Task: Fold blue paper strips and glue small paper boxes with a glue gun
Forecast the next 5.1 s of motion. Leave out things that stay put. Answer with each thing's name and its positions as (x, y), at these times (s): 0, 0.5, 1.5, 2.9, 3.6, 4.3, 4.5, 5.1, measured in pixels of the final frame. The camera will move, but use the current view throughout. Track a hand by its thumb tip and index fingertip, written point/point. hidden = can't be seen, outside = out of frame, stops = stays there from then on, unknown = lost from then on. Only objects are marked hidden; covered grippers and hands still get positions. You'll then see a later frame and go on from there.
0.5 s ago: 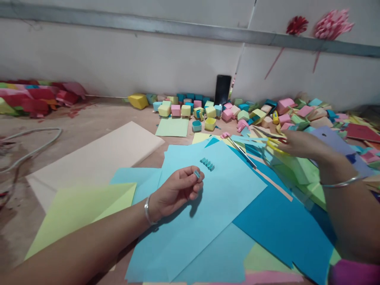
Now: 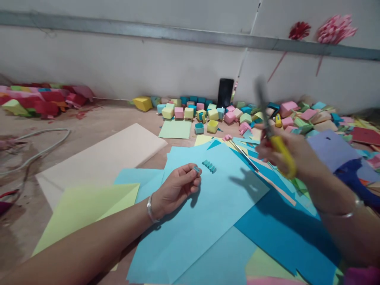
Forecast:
small light blue paper strip: (197, 169) (194, 168) (197, 172) (198, 171) (204, 183) (213, 189) stops
scissors with red and yellow handles: (272, 136) (226, 177) (222, 184) (227, 179) (265, 148) stops
left hand: (201, 173)/(198, 173) (199, 172)/(194, 169) (204, 179)/(196, 171) (202, 174)/(198, 172) (208, 185)/(206, 184) (217, 197)/(212, 185) (216, 189)/(211, 185) (215, 189)/(214, 188)
right hand: (256, 148)/(253, 130) (226, 187)/(219, 172) (218, 195)/(213, 175) (222, 182)/(222, 168) (233, 168)/(230, 165) (223, 194)/(218, 193) (225, 199)/(219, 198) (217, 197)/(215, 197)

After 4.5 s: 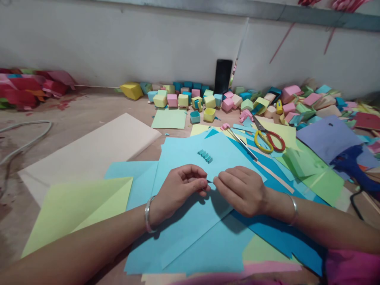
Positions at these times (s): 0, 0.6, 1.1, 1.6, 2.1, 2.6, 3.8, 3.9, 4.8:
left hand: (212, 181)/(207, 177) (211, 181)/(211, 180) (211, 180)/(209, 179) (212, 182)/(209, 183) (215, 184)/(210, 187) (213, 182)/(209, 182) (213, 180)/(210, 181) (212, 180)/(211, 178) (214, 186)/(207, 192)
right hand: (222, 191)/(215, 190) (213, 190)/(212, 189) (214, 186)/(211, 184) (216, 187)/(213, 190) (213, 186)/(214, 188) (216, 190)/(213, 191) (216, 189)/(209, 187) (219, 194)/(212, 192) (217, 191)/(213, 194)

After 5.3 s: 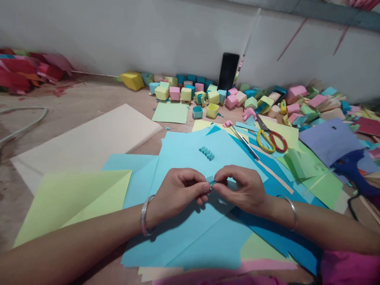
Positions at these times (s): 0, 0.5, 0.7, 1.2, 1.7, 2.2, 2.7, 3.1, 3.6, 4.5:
small light blue paper strip: (211, 182) (212, 182) (210, 180) (213, 185) (202, 169) (209, 184) (210, 175) (209, 176) (209, 177) (211, 181)
left hand: (213, 186)/(209, 193) (214, 193)/(210, 193) (212, 190)/(209, 194) (212, 193)/(211, 195) (205, 179)/(204, 178) (206, 190)/(210, 181) (213, 178)/(208, 184) (213, 179)/(209, 185) (213, 181)/(208, 184) (219, 196)/(209, 193)
right hand: (215, 185)/(217, 186) (214, 187)/(220, 186) (214, 186)/(217, 183) (217, 190)/(231, 201) (212, 186)/(216, 175) (222, 188)/(214, 191) (220, 189)/(215, 191) (217, 185)/(213, 187) (215, 185)/(217, 184) (215, 189)/(218, 182)

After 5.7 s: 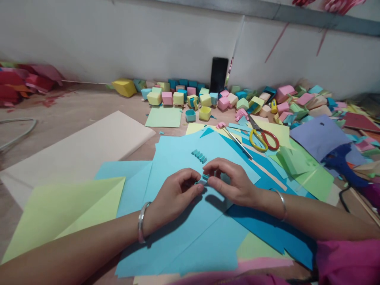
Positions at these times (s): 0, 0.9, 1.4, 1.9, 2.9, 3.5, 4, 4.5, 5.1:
small light blue paper strip: (204, 180) (204, 173) (202, 172) (201, 174) (202, 178) (204, 179) (204, 182) (203, 188) (198, 192)
dark blue glue gun: (339, 158) (339, 158) (339, 158) (339, 158) (345, 157) (377, 166) outside (250, 200) (242, 197)
left hand: (206, 185)/(203, 186) (202, 180)/(199, 173) (199, 176)/(192, 171) (195, 174)/(192, 171) (192, 186)/(192, 190) (197, 185)/(194, 191) (195, 187)/(194, 193) (195, 191)/(196, 195) (197, 190)/(196, 196)
right hand: (209, 181)/(205, 175) (210, 176)/(202, 168) (213, 171)/(201, 165) (212, 176)/(202, 168) (355, 173)/(356, 166) outside outside (265, 234)/(259, 213) (255, 229)/(253, 205)

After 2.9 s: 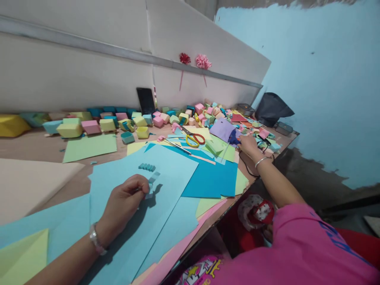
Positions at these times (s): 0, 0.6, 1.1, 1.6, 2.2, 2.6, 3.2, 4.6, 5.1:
small light blue paper strip: (152, 182) (154, 182) (155, 184) (155, 189) (152, 194) (153, 192) (156, 191) stops
dark blue glue gun: (235, 138) (245, 137) (249, 137) (192, 180) (187, 181) (186, 182) (187, 183) (184, 194) (185, 195)
left hand: (144, 192)/(146, 195) (149, 189)/(148, 195) (148, 192)/(148, 196) (149, 195)/(151, 197) (151, 194)/(150, 198) (149, 196)/(150, 198) (148, 197)/(152, 198) (154, 193)/(152, 189) (155, 192)/(150, 191)
right hand: (240, 143)/(240, 140) (248, 138)/(246, 133) (249, 152)/(249, 148) (204, 192)/(198, 183) (199, 194)/(193, 180) (200, 196)/(193, 179) (202, 197)/(195, 184) (199, 200)/(187, 190) (200, 204)/(188, 192)

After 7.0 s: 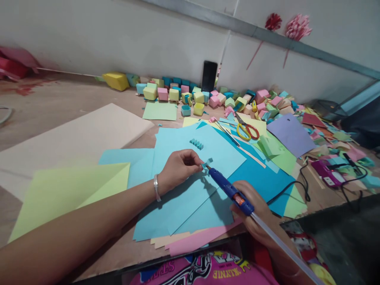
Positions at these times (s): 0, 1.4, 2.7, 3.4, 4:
small light blue paper strip: (205, 167) (206, 168) (206, 168) (214, 169) (226, 187)
dark blue glue gun: (232, 192) (233, 194) (233, 193) (256, 168) (252, 173)
left hand: (203, 169)/(200, 167) (203, 171)/(202, 167) (204, 171)/(203, 167) (210, 173)/(206, 166) (216, 191)/(218, 191)
right hand: (232, 201)/(230, 193) (233, 200)/(235, 202) (234, 202)/(234, 202) (224, 190)/(236, 172) (218, 191)/(234, 175)

